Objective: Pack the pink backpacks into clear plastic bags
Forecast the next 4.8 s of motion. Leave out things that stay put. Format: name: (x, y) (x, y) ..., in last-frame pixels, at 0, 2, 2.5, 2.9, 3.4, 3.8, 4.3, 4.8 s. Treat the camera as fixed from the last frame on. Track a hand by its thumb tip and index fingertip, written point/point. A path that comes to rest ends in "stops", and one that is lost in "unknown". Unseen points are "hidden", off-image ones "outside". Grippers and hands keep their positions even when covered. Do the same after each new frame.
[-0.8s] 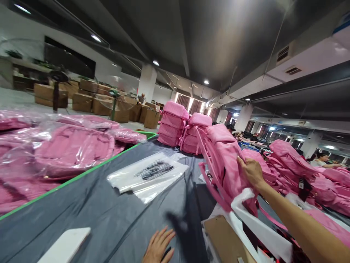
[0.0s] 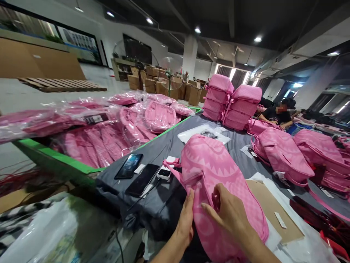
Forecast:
pink patterned backpack: (220, 194) (240, 174) (229, 193) (218, 200) (219, 196) (216, 195) (214, 193) (216, 186)
right hand: (205, 203)/(212, 199) (279, 231)/(271, 209) (259, 233)/(260, 204) (255, 228)/(254, 207) (212, 227)/(212, 214) (211, 183)/(202, 179) (213, 151)/(214, 142) (183, 162)/(182, 165)

